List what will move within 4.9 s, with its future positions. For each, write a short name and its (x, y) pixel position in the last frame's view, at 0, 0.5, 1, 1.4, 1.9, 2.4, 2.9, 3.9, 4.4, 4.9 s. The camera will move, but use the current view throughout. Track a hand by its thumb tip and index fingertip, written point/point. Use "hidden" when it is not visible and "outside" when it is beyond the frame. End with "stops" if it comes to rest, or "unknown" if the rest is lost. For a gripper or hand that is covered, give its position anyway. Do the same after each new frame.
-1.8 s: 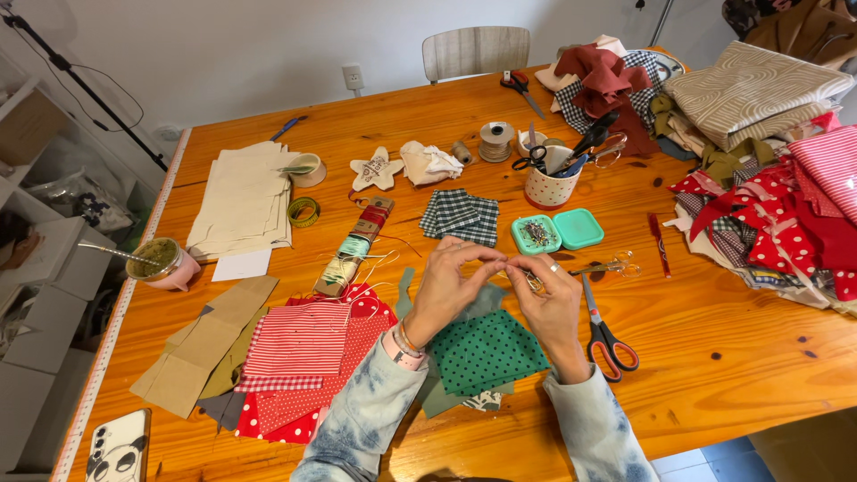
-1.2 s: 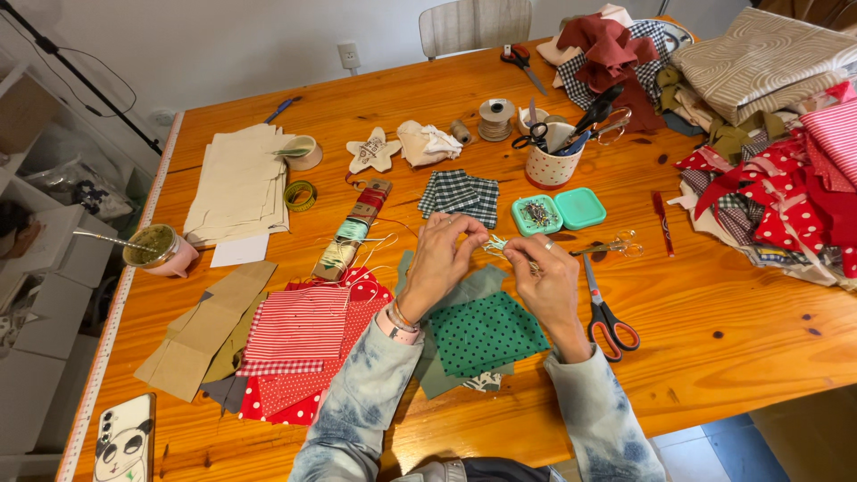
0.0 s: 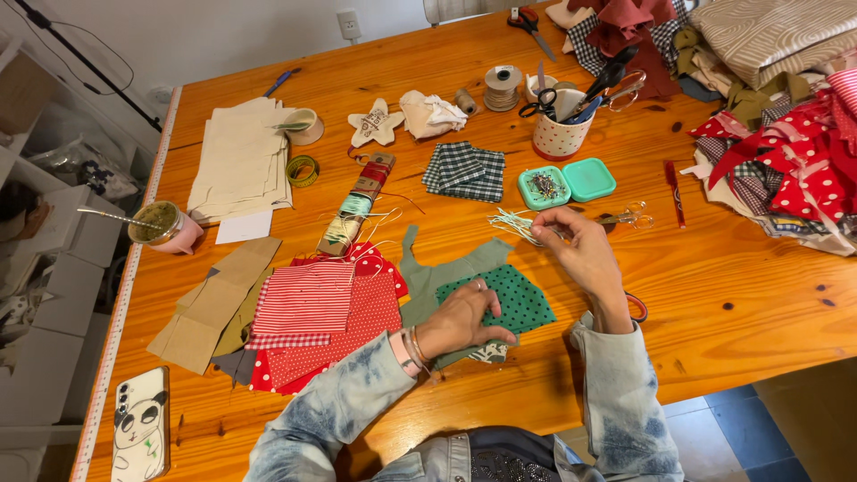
green polka-dot fabric: (506, 301) (487, 306) (478, 276) (496, 236) (634, 270) (598, 270) stops
sage green fabric square: (459, 318) (459, 318) (459, 318) (459, 318) (459, 318) (464, 303) (474, 233) (477, 273) stops
short mint string: (532, 229) (515, 264) (477, 286) (559, 241) (630, 209) (561, 228) (498, 244) (499, 229) (495, 288) (498, 294)
left hand: (511, 336)/(494, 318) (485, 266)/(483, 272) (502, 203)/(497, 203) (444, 169)/(441, 183) (480, 318)/(481, 285) (482, 269)/(485, 266) (445, 200)/(450, 192) (452, 251)/(453, 243) (481, 252)/(479, 241) (502, 255)/(499, 244)
right hand: (533, 232)/(533, 228) (520, 268)/(520, 267) (484, 294)/(483, 286) (568, 255)/(565, 250) (630, 231)/(629, 228) (569, 239)/(568, 233) (508, 254)/(508, 247) (509, 244)/(506, 239) (505, 287)/(503, 288) (508, 291)/(505, 292)

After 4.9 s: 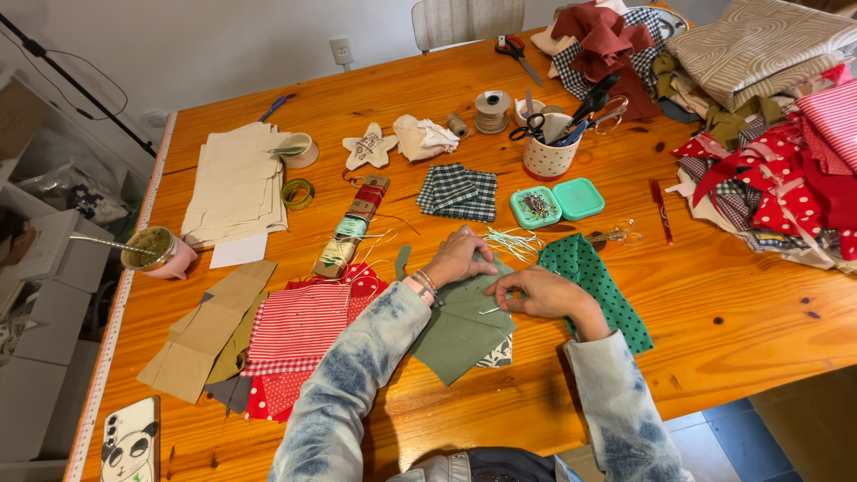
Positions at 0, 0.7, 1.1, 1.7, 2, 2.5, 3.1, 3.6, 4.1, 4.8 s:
sage green fabric square: (473, 295) (470, 295) (467, 298) (457, 301) (458, 301) (453, 301) (458, 237) (450, 231) (453, 234) (458, 236)
short mint string: (491, 311) (489, 310) (488, 238) (476, 279) hidden hidden hidden hidden hidden hidden
left hand: (495, 272)/(491, 261) (487, 267)/(484, 263) (468, 282)/(471, 278) (468, 289)/(466, 284) (466, 282)/(462, 270) (472, 276)/(468, 270) (475, 237)/(479, 227) (477, 229)/(473, 227) stops
right hand: (501, 308)/(498, 309) (498, 306)/(496, 308) (496, 242)/(499, 244) (473, 274)/(476, 275) (474, 274)/(480, 272) (473, 276)/(470, 275) (489, 242)/(491, 235) (500, 222)/(499, 225) (499, 228)/(499, 239) (483, 249)/(485, 241)

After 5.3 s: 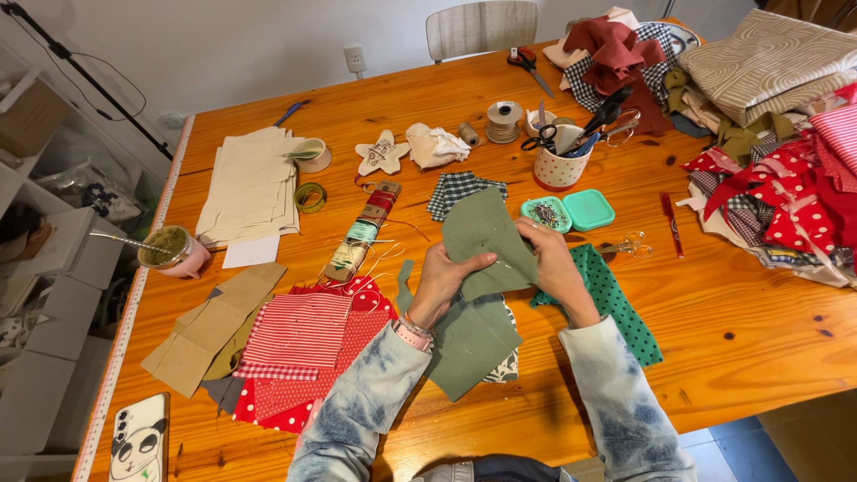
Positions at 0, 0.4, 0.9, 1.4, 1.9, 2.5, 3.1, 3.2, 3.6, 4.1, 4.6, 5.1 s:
sage green fabric square: (487, 242) (483, 241) (483, 248) (486, 247) (485, 249) (475, 242) (472, 241) (470, 238) (471, 233) (469, 234) (465, 230) (472, 238)
left hand: (500, 252)/(485, 243) (495, 247)/(483, 240) (497, 255)/(484, 243) (498, 250)/(483, 246) (500, 251)/(485, 239) (493, 237)/(476, 233) (496, 240)/(482, 234) (490, 234)/(472, 230) (482, 237)/(469, 228) (487, 241)/(470, 226) (473, 230)/(464, 223) (482, 235)/(474, 225)
right hand: (499, 253)/(501, 244) (499, 253)/(503, 245) (500, 258)/(505, 250) (505, 260)/(510, 252) (500, 255)/(515, 198) (492, 248)/(498, 242) (496, 255)/(498, 250) (507, 240)/(511, 239) (496, 243)/(500, 245) (494, 245)/(495, 250) (494, 245)/(499, 243) (502, 240)/(525, 210)

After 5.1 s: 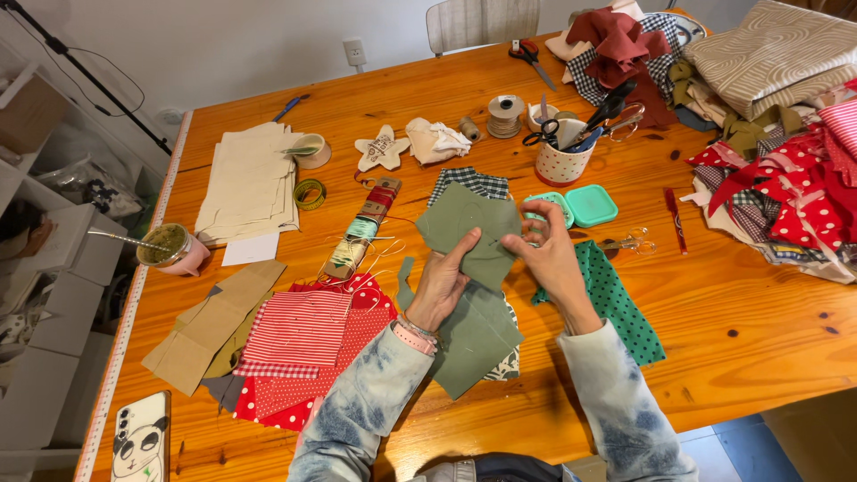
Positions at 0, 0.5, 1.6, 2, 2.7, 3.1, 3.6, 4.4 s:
sage green fabric square: (470, 234) (470, 270) (331, 321) stops
sage green fabric square: (469, 344) (469, 344) (462, 338) (453, 268) (458, 297) stops
left hand: (481, 230)/(473, 221) (454, 253)/(453, 237) (487, 383)/(482, 359) (433, 245)/(449, 241) (466, 300)/(466, 265) (458, 284)/(464, 245) (477, 271)/(483, 261) (515, 312)/(497, 294)
right hand: (501, 236)/(525, 205) (488, 270)/(492, 248) (513, 264)/(524, 251) (518, 237)/(479, 233) (523, 289)/(519, 277) (502, 249)/(506, 248) (516, 240)/(513, 234) (517, 256)/(515, 252)

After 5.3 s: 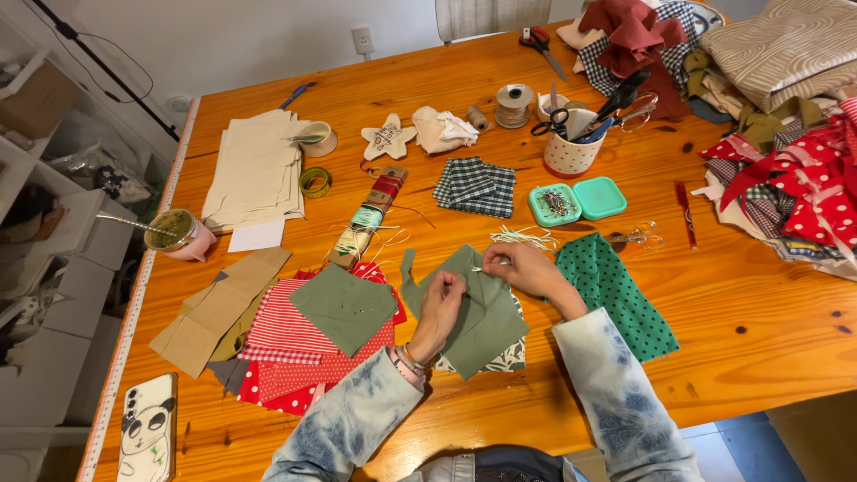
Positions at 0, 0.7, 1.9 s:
sage green fabric square: (470, 295) (472, 275) (487, 267)
irregular sage green fabric scrap: (478, 340) (484, 324) (485, 316)
left hand: (461, 282)/(460, 286) (483, 270)/(476, 262) (499, 265)/(495, 247)
right hand: (484, 269)/(484, 268) (499, 256)/(498, 254) (497, 265)/(499, 260)

